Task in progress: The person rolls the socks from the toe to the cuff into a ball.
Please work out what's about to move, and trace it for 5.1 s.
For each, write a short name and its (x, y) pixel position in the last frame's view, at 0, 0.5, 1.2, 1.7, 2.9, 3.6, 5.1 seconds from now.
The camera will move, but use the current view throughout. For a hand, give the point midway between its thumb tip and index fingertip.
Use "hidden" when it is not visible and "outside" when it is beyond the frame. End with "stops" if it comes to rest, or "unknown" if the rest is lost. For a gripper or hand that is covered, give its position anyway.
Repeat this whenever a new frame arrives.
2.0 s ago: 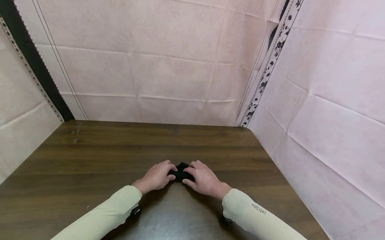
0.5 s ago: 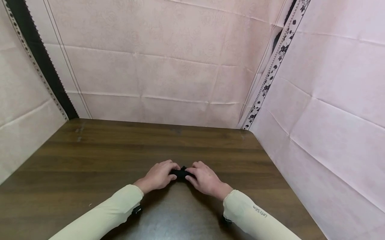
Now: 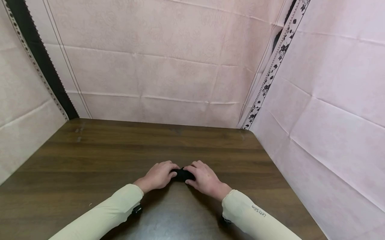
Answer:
black pair of socks: (182, 175) (181, 174) (181, 175) (181, 175) (183, 170) (186, 169) (186, 161)
left hand: (177, 173) (178, 175) (177, 175) (177, 176) (178, 163) (181, 162) (176, 159)
right hand: (183, 176) (184, 175) (183, 175) (183, 176) (183, 174) (186, 171) (188, 162)

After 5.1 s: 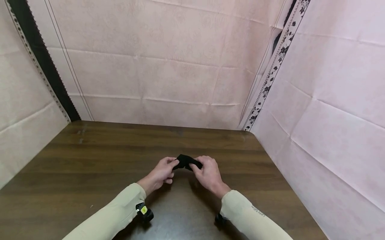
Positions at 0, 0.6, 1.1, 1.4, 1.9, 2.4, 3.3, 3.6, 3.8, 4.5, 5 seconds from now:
black pair of socks: (187, 162) (185, 162) (184, 163) (184, 164) (184, 166) (181, 169) (181, 172) (183, 169) (186, 166) stops
left hand: (177, 160) (177, 157) (177, 156) (177, 156) (179, 155) (178, 161) (174, 168) (176, 162) (176, 158) (178, 161) (180, 161)
right hand: (189, 163) (187, 164) (186, 165) (186, 167) (185, 169) (183, 172) (181, 170) (184, 167) (186, 164) (187, 159) (178, 166)

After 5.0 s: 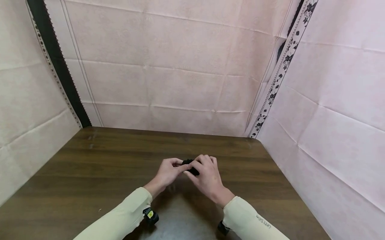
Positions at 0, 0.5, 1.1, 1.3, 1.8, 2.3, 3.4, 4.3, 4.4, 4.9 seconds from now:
right hand: (185, 170) (193, 172) (201, 166) (203, 165) (202, 166) (200, 168) (197, 168) (197, 165) stops

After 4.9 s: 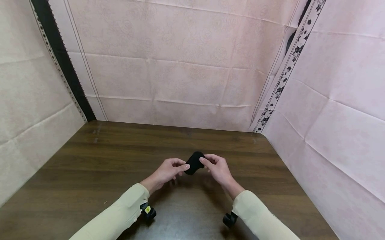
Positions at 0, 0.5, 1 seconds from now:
black pair of socks: (194, 163) (191, 168) (189, 171)
left hand: (188, 166) (186, 171) (184, 173)
right hand: (199, 158) (194, 160) (191, 164)

